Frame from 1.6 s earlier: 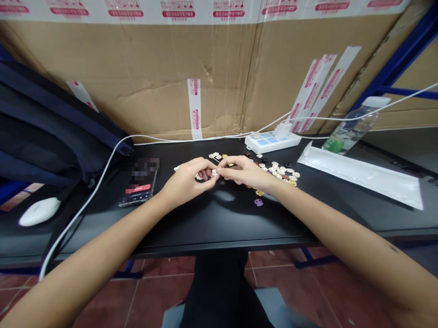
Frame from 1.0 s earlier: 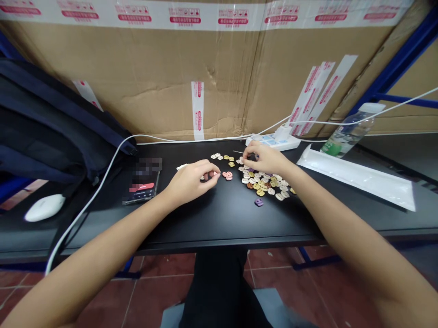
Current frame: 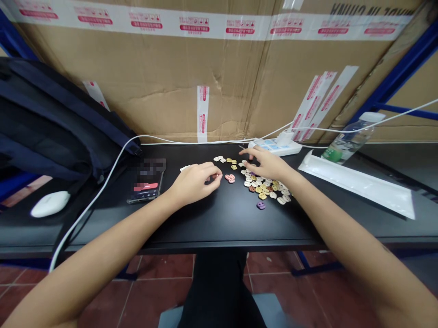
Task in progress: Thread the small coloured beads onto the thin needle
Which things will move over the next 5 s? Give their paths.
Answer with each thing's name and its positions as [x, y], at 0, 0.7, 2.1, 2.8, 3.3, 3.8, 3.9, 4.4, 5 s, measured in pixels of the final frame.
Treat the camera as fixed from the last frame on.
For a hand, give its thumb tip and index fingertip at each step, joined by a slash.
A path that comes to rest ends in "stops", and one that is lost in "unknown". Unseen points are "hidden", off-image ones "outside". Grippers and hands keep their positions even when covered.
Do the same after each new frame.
thin needle tool with blue handle: [245, 149] [246, 155] [235, 154] [214, 150] [221, 154] [220, 161] [221, 162] [227, 156] [227, 170]
cream button bead: [216, 159] [216, 159] [216, 159] hidden hidden hidden hidden [215, 170] [213, 169]
left hand: [219, 178]/[220, 180] [219, 179]/[221, 181] [217, 177]/[218, 179] [214, 174]/[213, 176] [214, 173]/[216, 172] [224, 181]/[223, 174] [223, 180]/[222, 175] [219, 176]/[217, 172] [219, 174]/[216, 169]
right hand: [245, 164]/[240, 155] [247, 165]/[244, 165] [238, 167]/[234, 166] [218, 161]/[216, 161] [220, 168]/[223, 165] [217, 178]/[218, 173] [218, 176]/[219, 174] [230, 165]/[230, 162] [234, 173]/[229, 174]

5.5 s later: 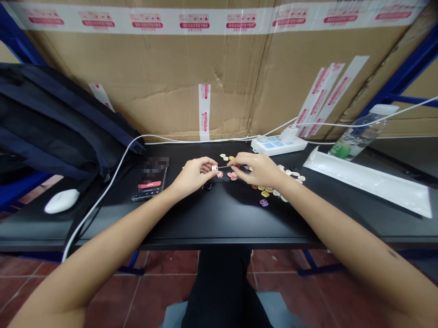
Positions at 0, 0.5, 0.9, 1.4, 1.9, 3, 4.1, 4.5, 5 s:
left hand: [220, 173]/[217, 168] [219, 173]/[218, 169] [218, 173]/[218, 169] [218, 173]/[218, 167] [218, 172]/[218, 166] [217, 170]/[218, 164] [214, 168]/[218, 157] [215, 167]/[220, 160] [215, 167]/[220, 164]

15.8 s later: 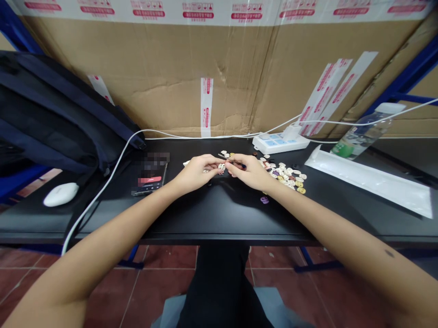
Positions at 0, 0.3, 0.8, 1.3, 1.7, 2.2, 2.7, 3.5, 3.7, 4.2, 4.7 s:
thin needle tool with blue handle: [227, 160] [226, 160] [227, 155] [232, 151] [230, 153] [222, 155] [210, 153] [212, 155] [225, 145] [229, 153] [225, 159]
cream button bead: [222, 167] [222, 167] [220, 162] [194, 151] [192, 162] hidden hidden hidden hidden hidden hidden
left hand: [224, 171]/[229, 165] [226, 171]/[227, 167] [224, 167]/[223, 163] [197, 153]/[199, 151] [191, 161]/[194, 161] [191, 155]/[197, 156] [191, 154]/[197, 155] [194, 156]/[199, 159] [194, 156]/[201, 158] [199, 158]/[207, 161] [198, 160]/[207, 163]
right hand: [226, 165]/[226, 170] [225, 166]/[226, 171] [224, 160]/[227, 167] [229, 157]/[230, 161] [230, 158]/[230, 163] [224, 159]/[224, 163] [210, 157]/[210, 158] [219, 158]/[212, 158] [229, 149]/[224, 147] [230, 156]/[227, 155] [227, 162]/[226, 162]

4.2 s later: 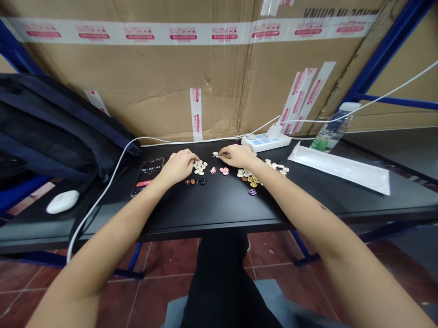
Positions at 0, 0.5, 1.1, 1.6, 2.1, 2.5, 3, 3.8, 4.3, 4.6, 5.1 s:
thin needle tool with blue handle: [220, 154] [216, 160] [209, 154] [209, 153] [208, 156] [211, 151] [209, 157] stops
cream button bead: [217, 159] [216, 162] [207, 161] [204, 159] [204, 161] [200, 159] stops
left hand: [192, 160]/[200, 163] [192, 161]/[200, 164] [207, 165]/[207, 160] [207, 161]/[204, 160] [210, 166]/[206, 159] [205, 164]/[201, 159] [204, 164]/[200, 160] stops
right hand: [221, 157]/[218, 156] [219, 162]/[218, 162] [205, 161]/[209, 163] [205, 157]/[210, 163] [203, 162]/[208, 165] [212, 152]/[213, 157] [212, 159]/[209, 160] [213, 160]/[210, 162] [213, 163]/[210, 162] stops

